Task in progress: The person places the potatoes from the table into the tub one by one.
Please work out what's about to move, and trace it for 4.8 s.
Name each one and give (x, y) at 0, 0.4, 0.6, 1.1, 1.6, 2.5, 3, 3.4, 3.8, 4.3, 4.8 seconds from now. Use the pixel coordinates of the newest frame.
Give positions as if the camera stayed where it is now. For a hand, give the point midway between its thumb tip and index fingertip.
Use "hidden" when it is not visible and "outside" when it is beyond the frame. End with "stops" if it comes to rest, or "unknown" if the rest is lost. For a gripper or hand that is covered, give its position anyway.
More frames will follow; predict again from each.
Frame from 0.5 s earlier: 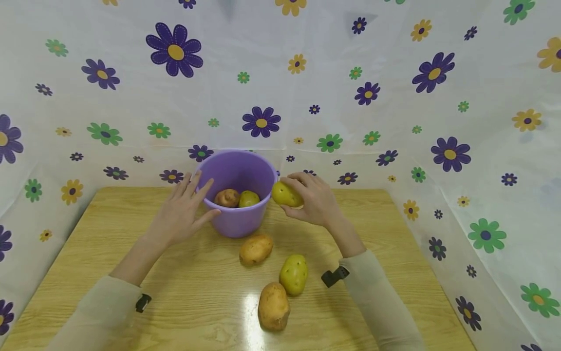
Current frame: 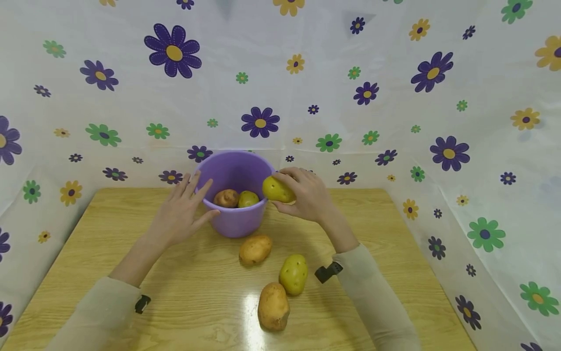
yellow-green potato: (278, 190) (268, 187) (264, 186) (252, 186) (245, 187) (242, 189) hidden hidden hidden hidden hidden
right hand: (275, 188) (266, 186) (262, 185) (249, 185) (243, 186) (240, 188) (241, 190) (246, 192) (252, 200) (262, 215) (275, 232)

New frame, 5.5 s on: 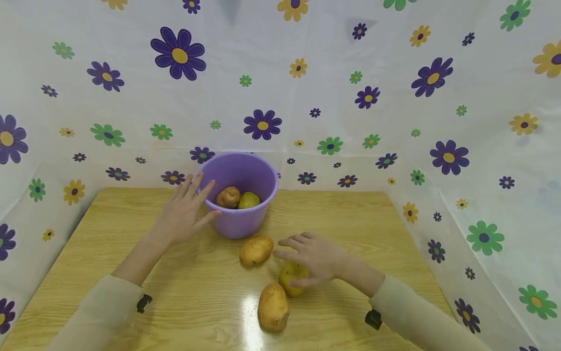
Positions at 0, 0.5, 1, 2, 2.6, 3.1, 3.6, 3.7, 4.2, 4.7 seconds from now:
yellow-green potato: (294, 277) (294, 277) (293, 278) (295, 270) (296, 253) (293, 245) (288, 234) (287, 231) (285, 221) (282, 212)
right hand: (282, 264) (285, 277) (285, 280) (289, 271) (290, 255) (287, 246) (280, 234) (281, 232) (278, 222) (274, 213)

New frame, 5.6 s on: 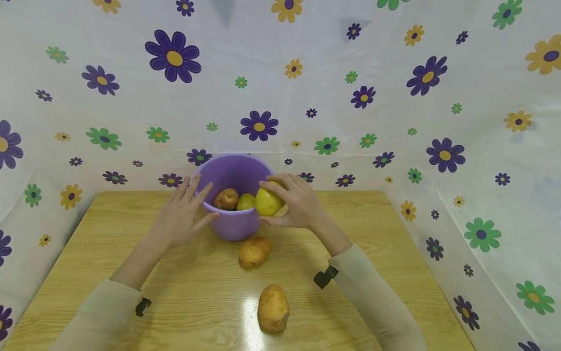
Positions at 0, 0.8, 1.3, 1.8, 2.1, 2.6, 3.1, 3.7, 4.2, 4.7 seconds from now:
yellow-green potato: (269, 199) (252, 191) (246, 188) (242, 189) (239, 190) (238, 192) (250, 203) stops
right hand: (262, 201) (247, 193) (240, 191) (236, 191) (234, 193) (234, 194) (234, 192) (239, 192) (241, 199) (247, 210)

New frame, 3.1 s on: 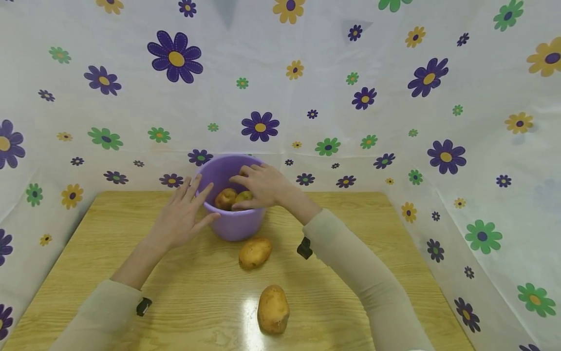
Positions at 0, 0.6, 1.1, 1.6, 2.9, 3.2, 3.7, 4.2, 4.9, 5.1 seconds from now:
right hand: (235, 193) (240, 192) (242, 199) (248, 211) (263, 257) (263, 272) (265, 291) (264, 305) (264, 321) (265, 320)

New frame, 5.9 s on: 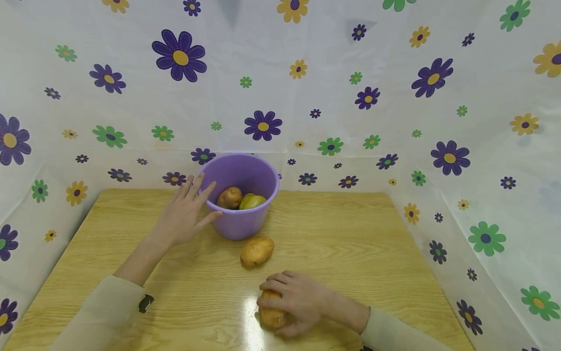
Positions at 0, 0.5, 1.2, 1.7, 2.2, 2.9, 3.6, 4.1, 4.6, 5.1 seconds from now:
large brown potato: (273, 307) (271, 295) (271, 275) (271, 260) (271, 239) (262, 214) (256, 191) (253, 184) (250, 181) (246, 179)
right hand: (268, 314) (267, 301) (266, 281) (264, 267) (263, 246) (255, 220) (249, 196) (247, 188) (245, 184) (242, 181)

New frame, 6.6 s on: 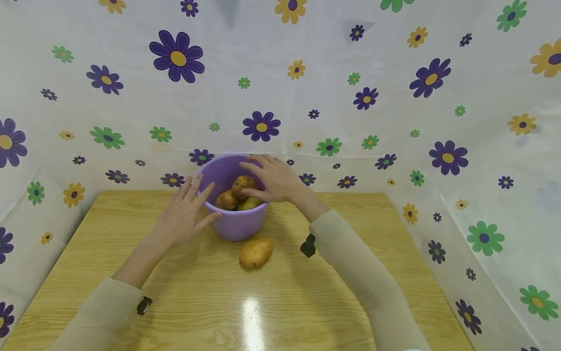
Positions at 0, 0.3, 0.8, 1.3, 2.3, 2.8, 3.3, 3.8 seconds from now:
right hand: (244, 178) (248, 181) (252, 187) (258, 203) (267, 228) (266, 245) (262, 253) (254, 258)

